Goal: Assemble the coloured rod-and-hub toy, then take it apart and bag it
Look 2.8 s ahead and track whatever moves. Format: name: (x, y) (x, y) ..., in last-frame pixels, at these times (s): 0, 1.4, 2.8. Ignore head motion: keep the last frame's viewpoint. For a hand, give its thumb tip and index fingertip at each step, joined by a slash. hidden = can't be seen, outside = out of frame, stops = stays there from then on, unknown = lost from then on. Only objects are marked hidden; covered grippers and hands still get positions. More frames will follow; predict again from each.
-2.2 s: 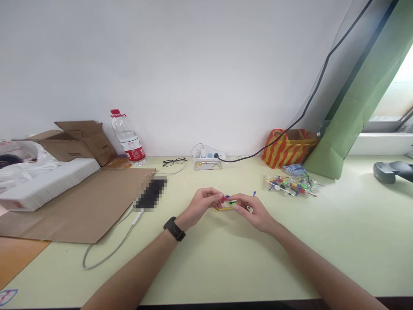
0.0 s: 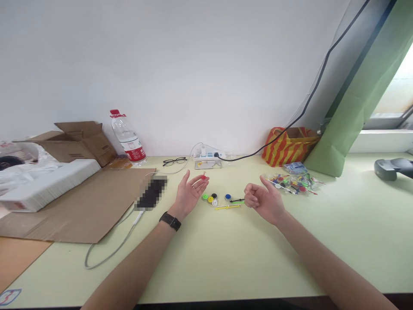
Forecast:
red rod-and-hub spinner: (202, 178) hidden (194, 192)
yellow rod: (228, 207) (226, 206) (237, 218)
white hub: (215, 202) (215, 202) (217, 185)
left hand: (191, 171)/(202, 176) (213, 204)/(217, 200) (221, 203)/(226, 201)
right hand: (260, 177)/(251, 194) (236, 212)/(232, 214) (243, 211)/(236, 212)

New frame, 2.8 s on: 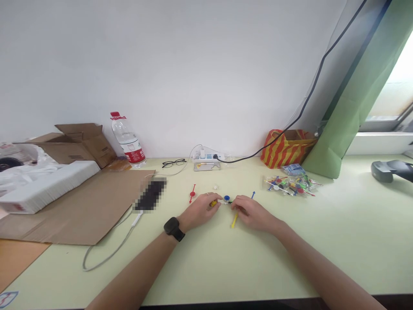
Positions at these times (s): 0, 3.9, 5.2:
yellow rod: (235, 219) (218, 209) (218, 209)
yellow hub: (214, 203) (219, 210) (219, 210)
white hub: (216, 187) (203, 185) (203, 185)
right hand: (241, 212)/(234, 214) (226, 213)/(219, 214) (222, 214)/(217, 209)

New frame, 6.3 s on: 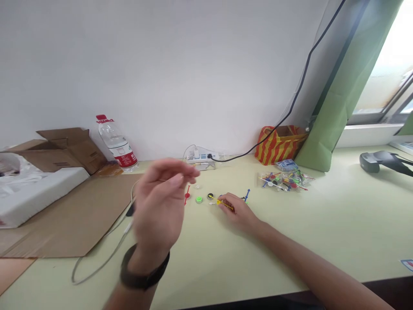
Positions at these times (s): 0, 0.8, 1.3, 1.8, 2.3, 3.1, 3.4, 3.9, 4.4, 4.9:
yellow rod: (220, 202) (223, 194) (221, 199) stops
yellow hub: (219, 202) (223, 194) (221, 199) stops
left hand: (178, 176)/(178, 168) (222, 198)/(223, 192) (220, 199)/(221, 197) (218, 197)/(218, 193) stops
right hand: (221, 206)/(219, 206) (224, 198)/(223, 197) (225, 198)/(223, 195) (223, 203)/(219, 207) (230, 194)/(225, 203) (226, 201)/(223, 203) (233, 189)/(226, 201) (235, 188)/(226, 202) (233, 190)/(225, 204) (232, 192)/(238, 212)

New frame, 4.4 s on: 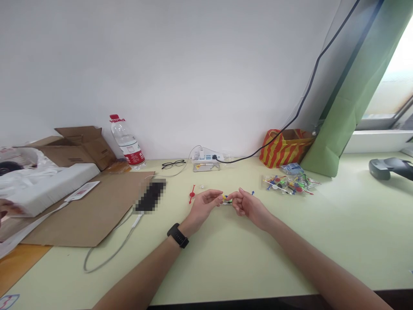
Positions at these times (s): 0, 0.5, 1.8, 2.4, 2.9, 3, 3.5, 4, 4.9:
yellow rod: (224, 198) (223, 198) (228, 207) (245, 188) (235, 192) stops
yellow hub: (223, 198) (223, 198) (228, 206) (245, 188) (235, 192) stops
black rod: (231, 203) (231, 203) (231, 203) (231, 203) (231, 203) (231, 203) (238, 203) (237, 197) (228, 198)
left hand: (224, 198)/(224, 195) (224, 197)/(222, 194) (227, 202)/(225, 206) (217, 199)/(219, 191) (222, 207)/(229, 204) (222, 209)/(229, 207) (215, 203)/(221, 195) (216, 202)/(217, 199) (220, 200)/(219, 193)
right hand: (238, 190)/(230, 203) (238, 192)/(243, 212) (227, 203)/(230, 209) (247, 181)/(249, 185) (245, 194)/(244, 195) (245, 197)/(243, 199) (243, 203)/(241, 204) (243, 196)/(242, 199) (236, 197)/(233, 199)

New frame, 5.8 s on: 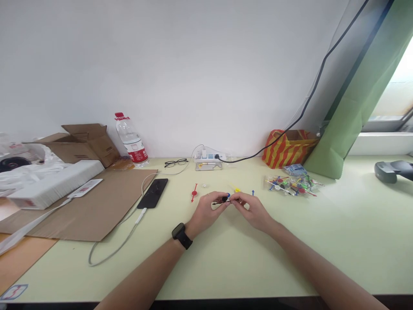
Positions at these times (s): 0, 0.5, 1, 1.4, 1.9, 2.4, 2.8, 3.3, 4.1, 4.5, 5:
left hand: (229, 203)/(231, 197) (229, 203)/(231, 197) (228, 202)/(229, 196) (229, 203)/(229, 195) (229, 202)/(228, 196) (224, 196)/(226, 201) (226, 201)/(225, 195) (225, 200)/(223, 193) (224, 198)/(223, 194) (223, 196)/(222, 192) (223, 195)/(220, 192)
right hand: (233, 202)/(229, 204) (234, 202)/(229, 201) (233, 203)/(228, 203) (233, 202)/(230, 203) (234, 203)/(230, 204) (233, 201)/(230, 202) (240, 194)/(232, 189) (240, 194)/(250, 222) (236, 199)/(229, 201) (238, 196)/(230, 195) (246, 188)/(251, 216)

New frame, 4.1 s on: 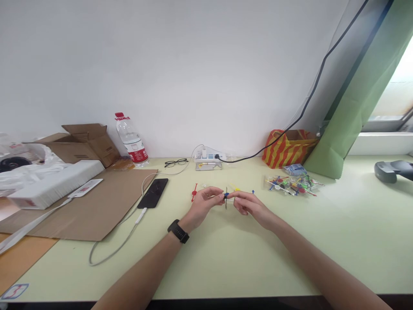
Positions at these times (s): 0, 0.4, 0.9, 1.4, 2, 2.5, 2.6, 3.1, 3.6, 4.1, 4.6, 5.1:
black rod: (226, 198) (225, 194) (223, 194) (226, 196) (226, 203) (226, 201) (226, 200) (227, 200) (225, 198) (229, 203) (252, 175) (249, 177)
black hub: (225, 196) (223, 195) (222, 193) (224, 196) (225, 200) (225, 199) (225, 199) (225, 199) (223, 197) (228, 203) (252, 176) (249, 178)
left hand: (224, 197)/(223, 194) (223, 196)/(222, 191) (223, 194)/(220, 191) (225, 197)/(222, 194) (224, 198)/(220, 197) (225, 197)/(219, 199) (225, 197)/(220, 199) (225, 198)/(218, 200) (224, 196)/(216, 199) (229, 202)/(224, 203) (221, 202)/(223, 198) (219, 199)/(221, 200)
right hand: (236, 199)/(229, 200) (238, 196)/(230, 194) (246, 187)/(251, 215) (239, 190)/(227, 196) (234, 206)/(230, 204) (232, 206)/(229, 206) (232, 207)/(228, 205) (238, 199)/(231, 200) (237, 200)/(228, 202) (229, 207)/(228, 203) (253, 180)/(251, 177) (251, 182)/(251, 183)

